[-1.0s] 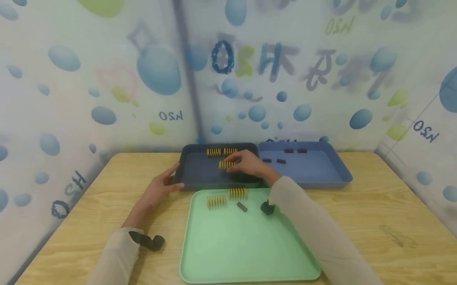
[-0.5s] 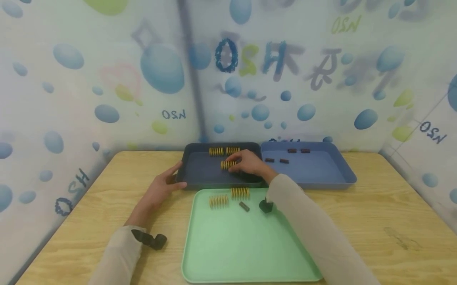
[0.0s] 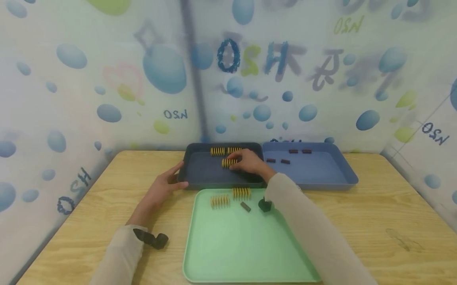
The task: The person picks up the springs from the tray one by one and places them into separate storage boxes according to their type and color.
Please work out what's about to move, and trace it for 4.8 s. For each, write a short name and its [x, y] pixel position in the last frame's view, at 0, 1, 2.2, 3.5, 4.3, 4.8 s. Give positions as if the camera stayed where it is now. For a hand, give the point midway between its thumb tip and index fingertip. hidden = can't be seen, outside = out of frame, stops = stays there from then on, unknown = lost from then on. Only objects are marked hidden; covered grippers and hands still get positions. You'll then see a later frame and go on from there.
right hand: [224, 163] [227, 152] [239, 194] [239, 209] [240, 217] [240, 217]

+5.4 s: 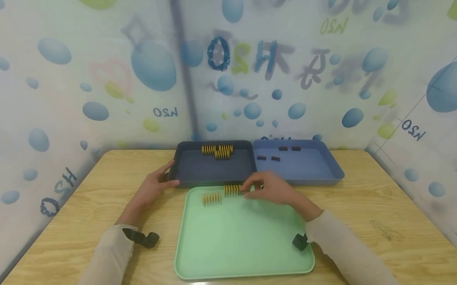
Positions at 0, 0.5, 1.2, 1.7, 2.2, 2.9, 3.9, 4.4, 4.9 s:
small brown spring: [243, 192] [262, 170] [283, 159] [292, 157] [294, 163] stops
right hand: [240, 195] [258, 173] [278, 161] [287, 160] [290, 165] [289, 166] [290, 164] stops

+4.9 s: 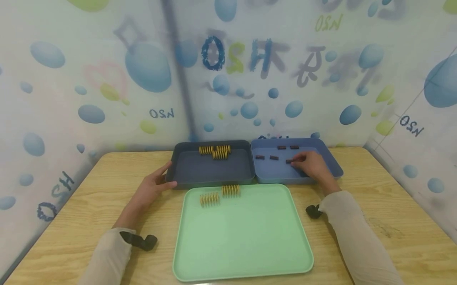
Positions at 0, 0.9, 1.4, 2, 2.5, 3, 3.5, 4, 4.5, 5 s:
small brown spring: [289, 162] [292, 158] [305, 158] [322, 159] stops
right hand: [289, 162] [290, 161] [283, 150] [253, 164] [238, 181] [233, 186] [233, 186] [230, 195] [228, 198] [226, 200]

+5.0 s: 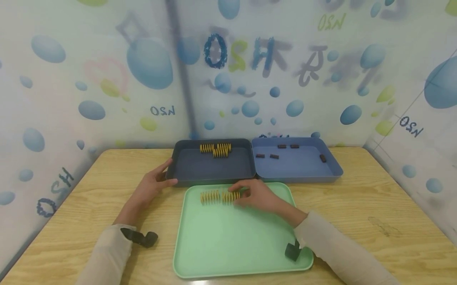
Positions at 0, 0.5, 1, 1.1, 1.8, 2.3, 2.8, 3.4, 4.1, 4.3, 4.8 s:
yellow coil spring: [231, 196] [231, 198] [231, 196] [229, 194] [210, 169] [199, 168] [197, 165] [198, 162] [194, 163] stops
right hand: [227, 198] [227, 199] [226, 198] [225, 196] [206, 172] [195, 169] [193, 167] [195, 163] stops

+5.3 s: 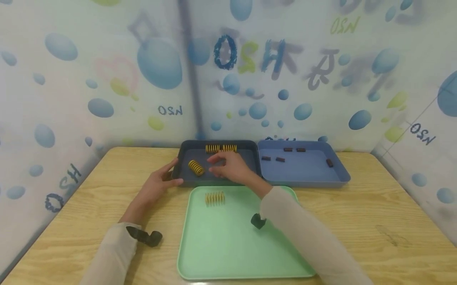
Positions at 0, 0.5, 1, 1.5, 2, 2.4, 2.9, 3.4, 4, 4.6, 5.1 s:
yellow coil spring: [215, 198] [215, 198] [215, 198] [215, 200] [215, 202] [215, 202] [215, 204] [216, 200] [216, 184] [218, 168] [218, 166]
right hand: [205, 166] [212, 177] [211, 195] [212, 201] [212, 203] [212, 204] [212, 204] [212, 202] [212, 186] [215, 169] [213, 166]

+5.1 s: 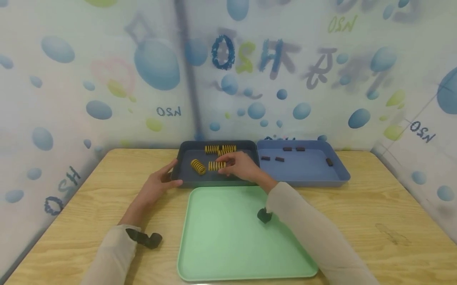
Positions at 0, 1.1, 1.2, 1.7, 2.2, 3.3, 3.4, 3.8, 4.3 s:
right hand: [213, 167] [216, 164] [216, 163] [219, 159] [220, 159] [213, 165] stops

